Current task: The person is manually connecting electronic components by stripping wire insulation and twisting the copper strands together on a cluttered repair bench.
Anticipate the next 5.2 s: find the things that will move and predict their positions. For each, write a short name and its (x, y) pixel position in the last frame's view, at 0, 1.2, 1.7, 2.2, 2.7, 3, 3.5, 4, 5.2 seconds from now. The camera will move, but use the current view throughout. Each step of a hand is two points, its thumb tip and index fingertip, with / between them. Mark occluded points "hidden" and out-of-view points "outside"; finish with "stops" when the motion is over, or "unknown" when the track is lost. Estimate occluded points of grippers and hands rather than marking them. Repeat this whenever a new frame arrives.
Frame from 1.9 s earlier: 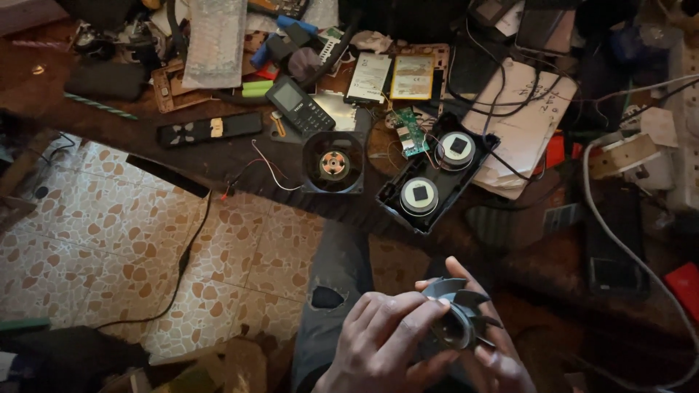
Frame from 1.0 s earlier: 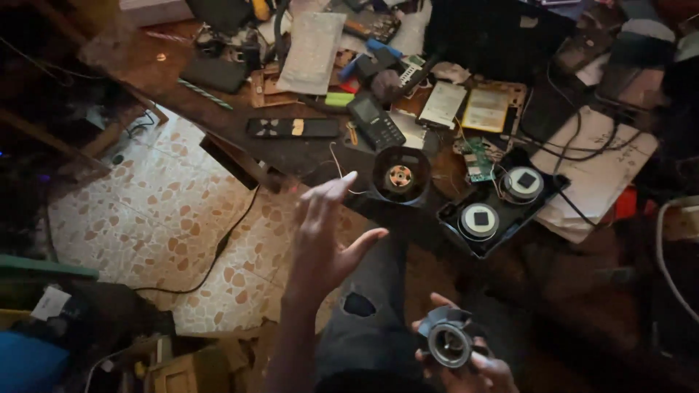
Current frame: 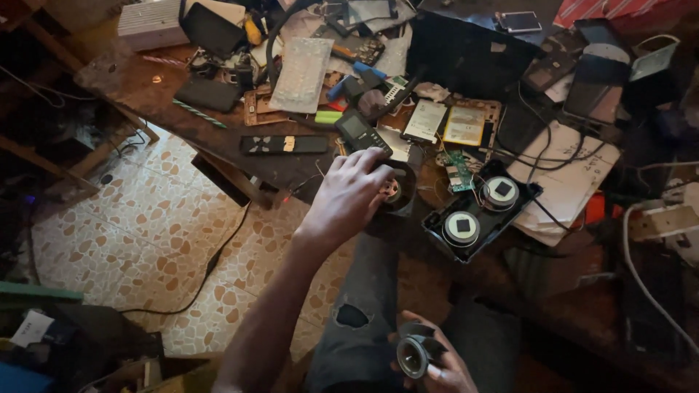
black fan impeller: (416, 351) (441, 367) (525, 380) (540, 375) (523, 364) (528, 356) (532, 346) (520, 344) (537, 340)
square black fan housing: (391, 189) (375, 236) (438, 334) (461, 345) (480, 346) (488, 349) (463, 332) (470, 337) (472, 323)
left hand: (383, 199)/(388, 177) (360, 249)/(366, 208) (417, 345)/(431, 300) (464, 326)/(476, 321) (480, 336)/(496, 317) (483, 337)/(496, 318) (468, 320)/(479, 310) (446, 312)/(442, 313) (446, 307)/(451, 286)
right hand: (427, 356)/(408, 314) (458, 379)/(424, 332) (542, 388)/(525, 336) (528, 382)/(561, 327) (503, 387)/(533, 318) (531, 385)/(553, 306) (535, 382)/(558, 318) (552, 353)/(511, 306) (581, 353)/(547, 313)

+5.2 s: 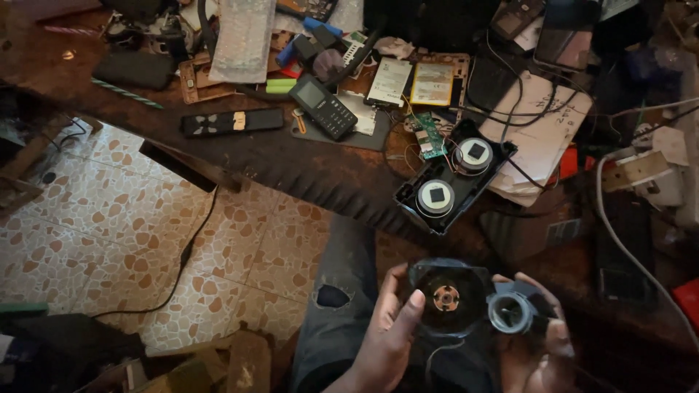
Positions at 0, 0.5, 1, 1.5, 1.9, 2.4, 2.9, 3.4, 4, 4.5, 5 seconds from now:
black fan impeller: (513, 309) (510, 347) (495, 342) (504, 346) (491, 339) (440, 301) (445, 302) (450, 307) (451, 307) (433, 285) (441, 307)
square black fan housing: (448, 299) (455, 307) (462, 326) (474, 335) (482, 337) (436, 291) (441, 292) (445, 297) (446, 297) (429, 278) (438, 297)
left hand: (418, 291)/(424, 266) (431, 313)/(427, 274) (459, 367)/(435, 314) (464, 386)/(448, 334) (476, 385)/(465, 352) (409, 302)/(409, 271) (412, 300)/(410, 270) (421, 309)/(418, 275) (422, 308)/(420, 277) (405, 287)/(401, 258) (404, 299)/(411, 271)
right hand: (558, 320)/(523, 278) (491, 383)/(541, 316) (507, 329)/(500, 315) (481, 364)/(512, 334) (524, 357)/(490, 327) (466, 325)/(466, 294) (477, 339)/(472, 307) (456, 340)/(472, 287) (459, 338)/(473, 291) outside/(450, 370) (474, 353)/(475, 309)

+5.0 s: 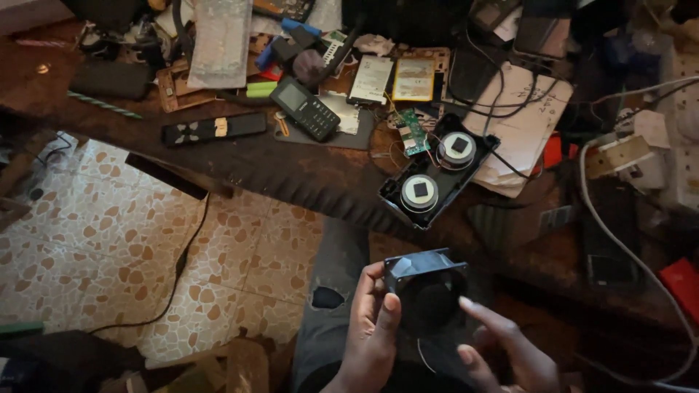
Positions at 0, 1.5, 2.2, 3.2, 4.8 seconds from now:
black fan impeller: (429, 302) (406, 330) (431, 317) (372, 257) (382, 267)
square black fan housing: (426, 293) (406, 320) (432, 307) (370, 246) (381, 258)
left hand: (391, 296)/(399, 268) (359, 306)/(394, 279) (398, 303)/(404, 267) (325, 263)/(334, 227) (342, 268)/(349, 232)
right hand: (464, 347)/(464, 303) (444, 370)/(450, 330) (441, 363)/(447, 313) (444, 355)/(432, 346) (417, 320)/(422, 269)

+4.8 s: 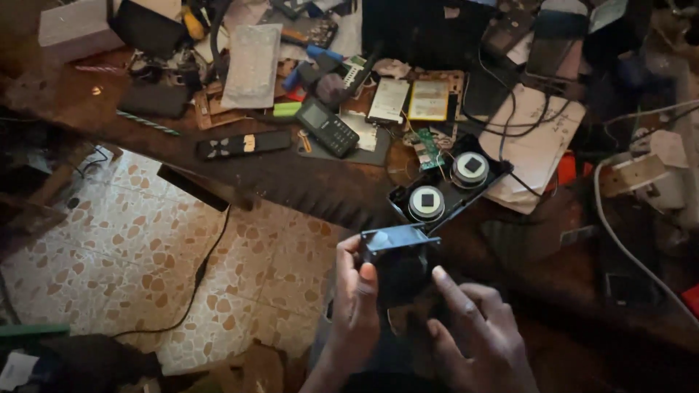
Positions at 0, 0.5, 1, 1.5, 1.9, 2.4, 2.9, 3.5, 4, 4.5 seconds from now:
black fan impeller: (401, 273) (413, 282) (370, 240) (373, 269) (392, 283) (414, 304) (344, 265) (407, 303) (365, 246) (436, 339)
square black fan housing: (400, 264) (413, 274) (369, 233) (375, 260) (394, 274) (417, 293) (343, 255) (409, 292) (365, 239) (437, 329)
open black twin speaker unit: (449, 188) (449, 188) (443, 183) (432, 182) stops
left hand: (364, 270)/(370, 240) (382, 271)/(389, 247) (329, 238)/(349, 218) (331, 261)/(351, 239) (350, 272)/(370, 248) (380, 289)/(389, 265) (290, 264)/(322, 225) (363, 288)/(381, 258) (329, 251)/(347, 228) (398, 318)/(413, 286)
right hand: (433, 326)/(439, 277) (428, 304)/(436, 264) unknown

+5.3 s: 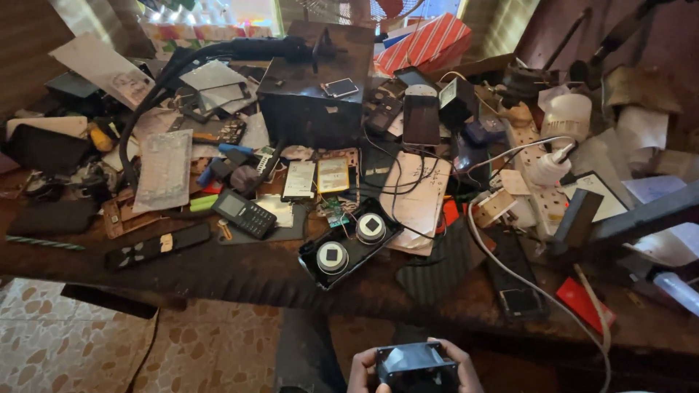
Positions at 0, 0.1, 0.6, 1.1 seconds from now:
black fan impeller: (417, 383) (419, 383) (346, 336) (313, 317)
square black fan housing: (416, 371) (418, 371) (359, 331) (329, 308)
left hand: (388, 370)/(388, 353) (391, 376)/(388, 353) (321, 335)/(356, 312) (284, 326)/(327, 295)
right hand: (430, 372)/(433, 338) (430, 378)/(434, 340) outside/(412, 368) outside/(365, 387)

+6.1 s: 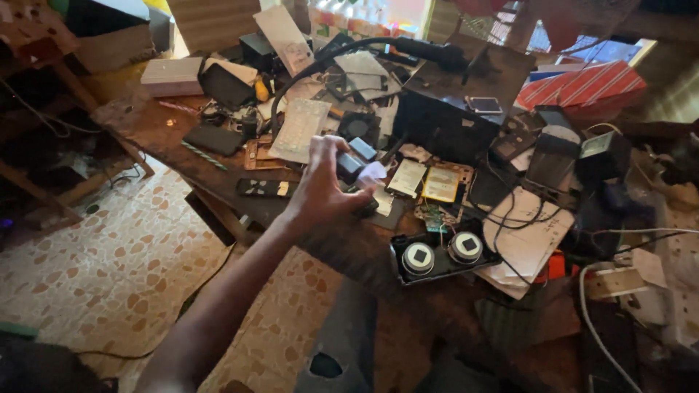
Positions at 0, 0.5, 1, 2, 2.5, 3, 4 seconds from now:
motor with pale purple blades: (358, 165) (343, 171) (440, 338) (439, 383) (442, 376) (437, 370) (558, 201)
left hand: (373, 189)/(345, 147) (359, 198)/(322, 155) (478, 388)/(414, 330) outside/(430, 349) outside/(426, 336) outside/(425, 333) (528, 224)/(580, 188)

